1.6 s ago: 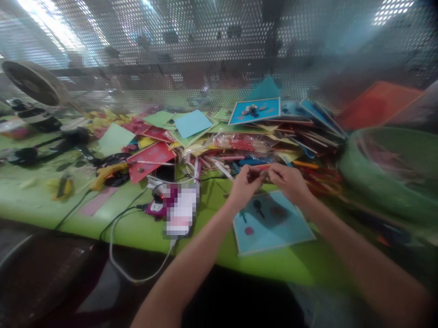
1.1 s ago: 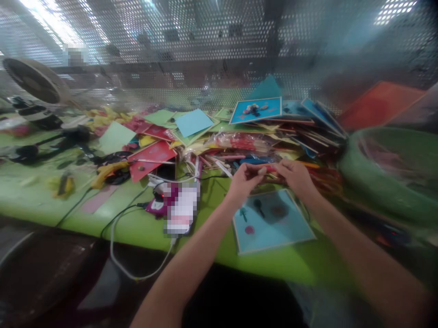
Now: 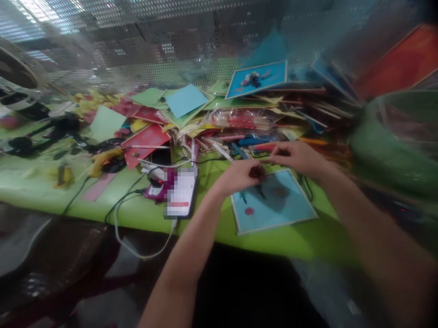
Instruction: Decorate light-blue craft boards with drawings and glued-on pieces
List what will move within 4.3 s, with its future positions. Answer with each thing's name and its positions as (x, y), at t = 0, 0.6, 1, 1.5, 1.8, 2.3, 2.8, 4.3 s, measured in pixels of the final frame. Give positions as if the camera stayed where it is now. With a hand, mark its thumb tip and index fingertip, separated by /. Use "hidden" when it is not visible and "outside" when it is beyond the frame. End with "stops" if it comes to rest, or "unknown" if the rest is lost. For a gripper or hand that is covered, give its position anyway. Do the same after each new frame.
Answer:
small brownish shell piece: (259, 176) (257, 181) stops
small whitish shell piece: hidden hidden hidden hidden hidden hidden (246, 151) (268, 141)
left hand: (260, 180)/(263, 177) (256, 186)/(258, 183) (259, 186)/(259, 184) (242, 156)/(245, 154) (245, 154)/(248, 153) (242, 151)/(245, 149) (246, 154)/(248, 151) (272, 144)/(272, 141)
right hand: (266, 160)/(273, 163) (267, 156)/(276, 161) (267, 157)/(275, 161) (279, 149)/(277, 148) (272, 160)/(268, 162) (276, 157)/(269, 153) (274, 157)/(268, 155) (269, 149)/(271, 152)

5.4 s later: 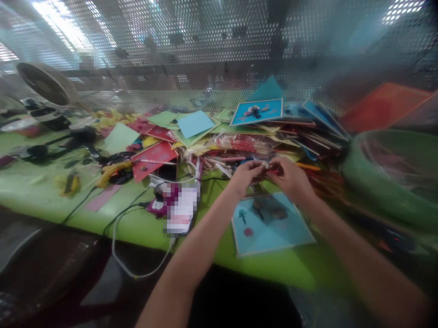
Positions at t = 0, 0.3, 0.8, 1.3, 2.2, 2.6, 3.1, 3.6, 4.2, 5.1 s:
left hand: (271, 166)/(266, 166) (273, 168)/(271, 166) (272, 173)/(273, 171) (267, 172)/(271, 171) (275, 168)/(270, 175) (264, 173)/(268, 177) (266, 169)/(265, 174) (268, 165)/(266, 172) (264, 171)/(263, 174) (265, 163)/(265, 169)

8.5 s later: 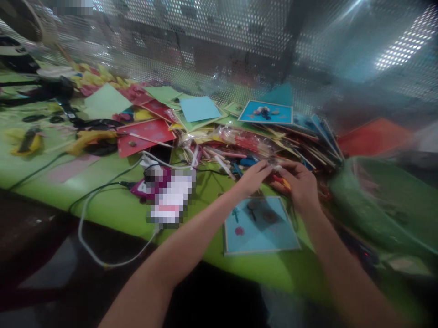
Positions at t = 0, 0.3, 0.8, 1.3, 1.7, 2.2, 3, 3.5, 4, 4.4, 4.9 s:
left hand: (273, 166)/(269, 173) (274, 170)/(268, 175) (269, 173)/(271, 173) (271, 168)/(271, 175) (271, 172)/(272, 173) (269, 170)/(269, 173) (276, 169)/(271, 173) (271, 169)/(270, 172) (263, 172)/(270, 173) (260, 170)/(269, 168) (275, 176)/(279, 169)

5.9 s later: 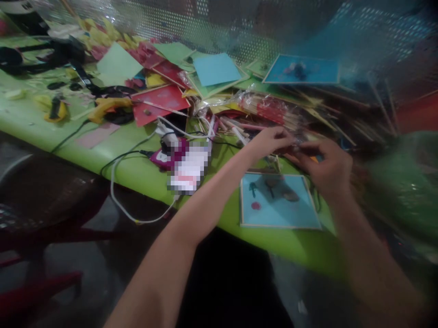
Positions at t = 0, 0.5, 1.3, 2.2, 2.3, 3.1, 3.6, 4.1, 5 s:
small whitish shell piece: (296, 147) (257, 184) (252, 187) stops
left hand: (296, 140)/(290, 142) (283, 118)/(277, 128) (283, 118)/(277, 128) unknown
right hand: (296, 152)/(296, 150) (260, 184)/(259, 185) (260, 185)/(255, 187) (319, 139)/(312, 152) (319, 139)/(312, 153) (308, 144)/(302, 157) (306, 144)/(302, 158) (297, 148)/(298, 137) (299, 149)/(303, 141)

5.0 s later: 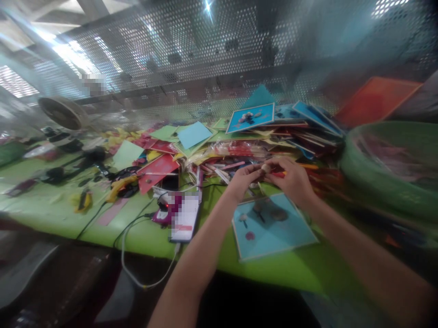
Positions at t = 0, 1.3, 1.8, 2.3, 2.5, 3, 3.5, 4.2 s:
round beige shell piece: (265, 168) (250, 238) stops
right hand: (266, 173)/(265, 166) (252, 239)/(251, 237) (251, 235)/(252, 232) (249, 233)/(252, 229) (258, 192)/(261, 193) (277, 165)/(280, 171) (283, 169)/(284, 170) (272, 201)/(268, 201)

